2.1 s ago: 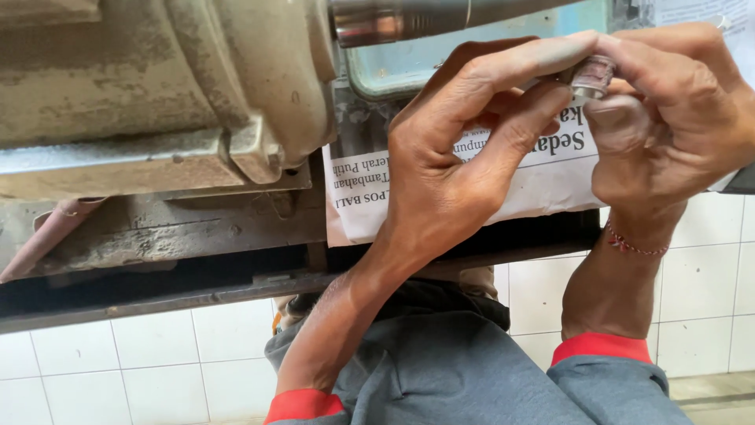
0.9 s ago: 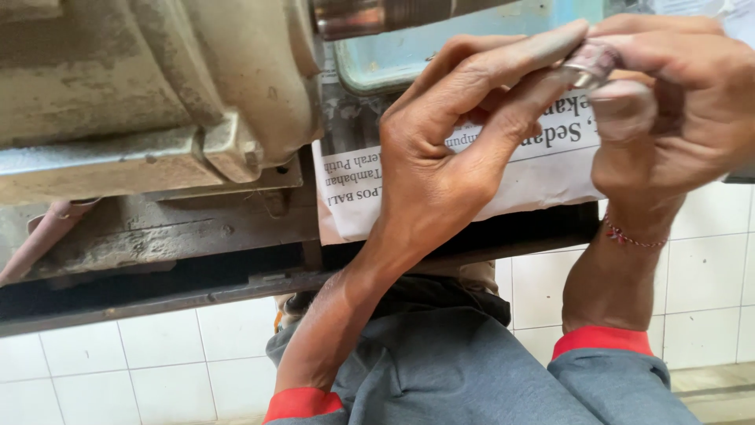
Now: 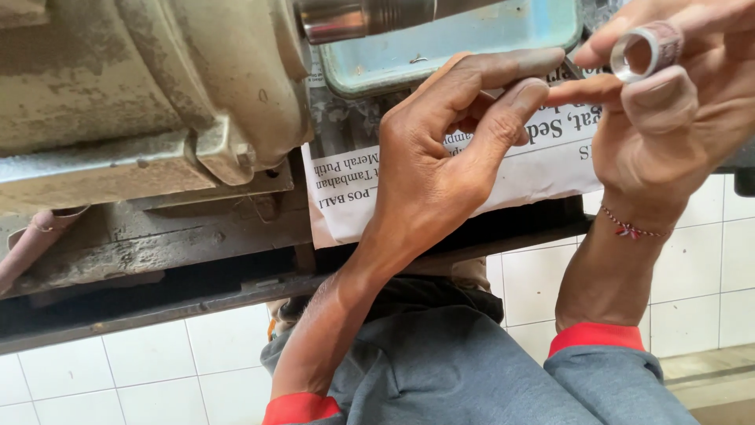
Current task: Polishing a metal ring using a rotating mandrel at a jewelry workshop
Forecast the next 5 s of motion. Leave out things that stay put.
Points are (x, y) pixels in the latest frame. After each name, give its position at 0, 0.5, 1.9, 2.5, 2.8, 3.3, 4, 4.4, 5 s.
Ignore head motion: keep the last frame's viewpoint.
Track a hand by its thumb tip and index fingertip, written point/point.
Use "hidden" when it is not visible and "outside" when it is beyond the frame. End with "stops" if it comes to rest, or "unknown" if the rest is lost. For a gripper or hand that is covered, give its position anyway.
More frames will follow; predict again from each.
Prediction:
wide patterned silver ring: (646, 52) (654, 48) (636, 41) (629, 45) (638, 39) (626, 41) (607, 14) (570, 1) (540, 2)
left hand: (534, 91)/(550, 67) (537, 95)/(557, 74) (531, 94)/(553, 86) (535, 93)/(554, 80) (534, 95)/(554, 82) (530, 91)/(550, 78) (530, 91)/(550, 79) (529, 95)/(548, 73) (531, 100)/(538, 88)
right hand: (649, 67)/(675, 18) (648, 69)/(681, 3) (611, 69)/(655, 6) (621, 59)/(634, 31) (609, 63)/(656, 7) (626, 57)/(653, 9) (585, 28)/(575, 32) (573, 28)/(539, 15) (527, 27)/(511, 21)

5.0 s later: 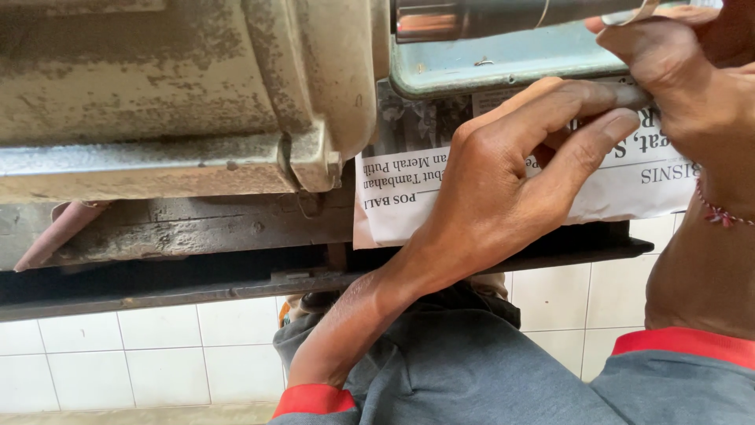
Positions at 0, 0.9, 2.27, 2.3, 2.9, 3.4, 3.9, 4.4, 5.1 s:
wide patterned silver ring: (631, 13) (620, 13) hidden hidden hidden hidden hidden hidden outside
silver band ring: hidden hidden hidden hidden hidden (722, 75) (673, 113) (672, 119) (637, 137)
left hand: (626, 125)/(634, 111) (625, 129)/(633, 114) (635, 120)/(661, 101) (636, 120)/(661, 101) (643, 127)/(669, 109) (655, 135)/(674, 105) (660, 140)/(669, 92) (650, 136)/(670, 103) (644, 123)/(662, 111)
right hand: (611, 38)/(594, 30) (605, 27)/(609, 44) (701, 24)/(719, 42) (699, 27)/(723, 39) (740, 66)/outside (731, 77)/(742, 59) (673, 126)/(698, 88) (681, 123)/(689, 96) (636, 157)/(667, 129)

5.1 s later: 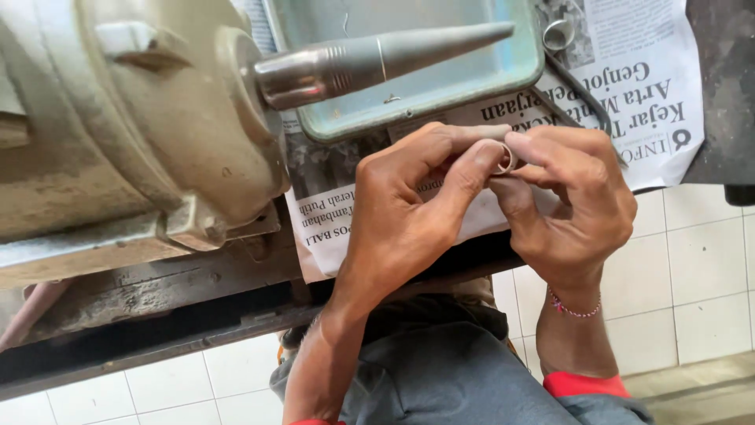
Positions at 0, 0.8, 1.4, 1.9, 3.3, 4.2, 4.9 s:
silver band ring: (500, 157) (540, 41) (505, 31) (490, 38) (465, 41) stops
left hand: (491, 148)/(509, 134) (477, 143)/(501, 132) (477, 150)/(499, 137) (479, 155)/(498, 147) (429, 128)/(442, 98) (435, 128)/(448, 108) (437, 129)/(452, 107)
right hand: (509, 173)/(529, 144) (526, 55)/(565, 20) (496, 53)/(542, 5) (469, 53)/(498, 17) (456, 61)/(477, 11) (449, 61)/(467, 15) (455, 55)/(468, 15)

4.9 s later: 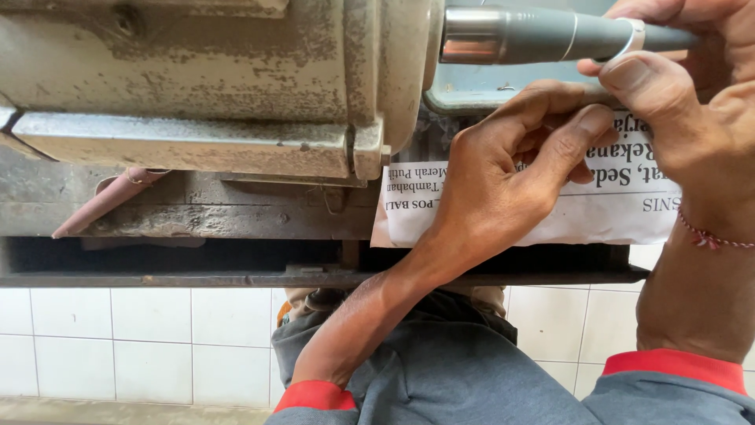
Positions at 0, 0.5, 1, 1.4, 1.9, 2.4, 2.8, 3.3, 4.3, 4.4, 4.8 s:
left hand: (599, 118)/(610, 102) (600, 117)/(620, 108) (599, 119)/(618, 109) (596, 118)/(616, 107) (595, 121)/(612, 111) (596, 120)/(614, 108) (600, 125)/(613, 109) (596, 124)/(614, 109) (595, 93)/(602, 70) stops
right hand: (618, 53)/(645, 15) (617, 57)/(640, 14) (619, 54)/(638, 16) (621, 58)/(643, 14) (629, 50)/(640, 21) (633, 49)/(655, 15) (633, 53)/(645, 31) (629, 56)/(643, 31) (616, 63)/(638, 130) (638, 57)/(637, 104) (615, 58)/(591, 127)

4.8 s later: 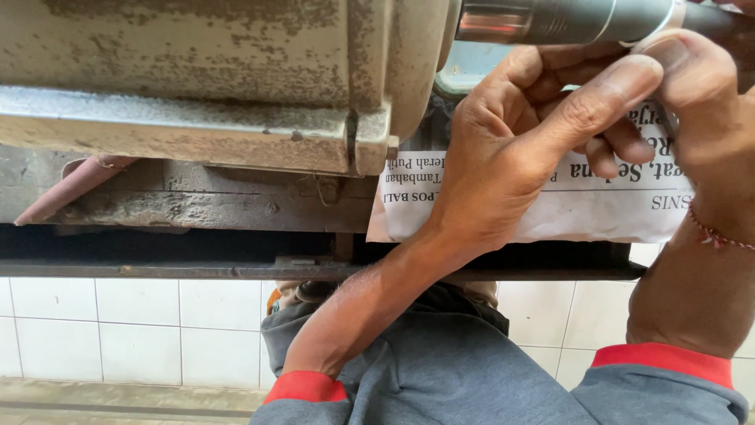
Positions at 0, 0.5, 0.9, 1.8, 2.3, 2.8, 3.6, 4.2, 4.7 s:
silver band ring: (670, 19) (667, 21) (654, 29) (655, 21) (664, 15) (661, 16) (656, 18) (659, 22) (733, 22)
left hand: (634, 78)/(634, 53) (640, 81)/(638, 54) (636, 88)/(631, 52) (637, 90)/(625, 48) (639, 90)/(629, 43) (641, 90)/(633, 46) (639, 90)/(631, 40) (648, 92)/(634, 45) (664, 116)/(681, 75)
right hand: (651, 41)/(614, 119) (636, 53)/(614, 142) (646, 48)/(613, 117) (632, 57)/(656, 33) (656, 38)/(660, 63) (664, 40)/(654, 58) (638, 43)/(677, 34) (655, 31)/(664, 34) (730, 41)/(718, 62)

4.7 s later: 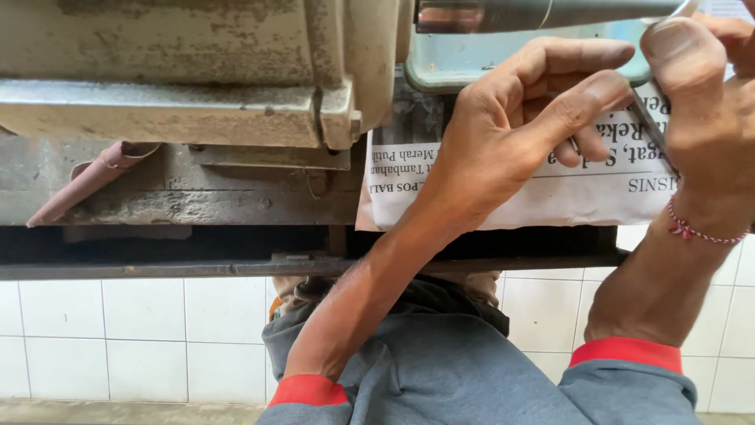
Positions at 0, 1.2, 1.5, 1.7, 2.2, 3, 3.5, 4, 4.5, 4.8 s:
silver band ring: (681, 11) (687, 91) (684, 90) (676, 94) (667, 88) (648, 78) (676, 31) (635, 20) (618, 19) (615, 20)
left hand: (608, 90)/(626, 55) (654, 117)/(662, 64) (649, 115)/(658, 68) (644, 123)/(655, 80) (628, 106)/(639, 85) (611, 87)/(623, 74) (626, 96)/(641, 35) (586, 79)/(596, 36) (572, 75)/(581, 39) (566, 75)/(575, 38)
right hand: (678, 27)/(673, 48) (668, 100)/(691, 65) (659, 97)/(688, 69) (663, 93)/(677, 72) (636, 93)/(675, 66) (639, 88)/(678, 59) (672, 51)/(672, 49) (630, 28)/(611, 48) (619, 21)/(616, 39) (617, 26)/(619, 41)

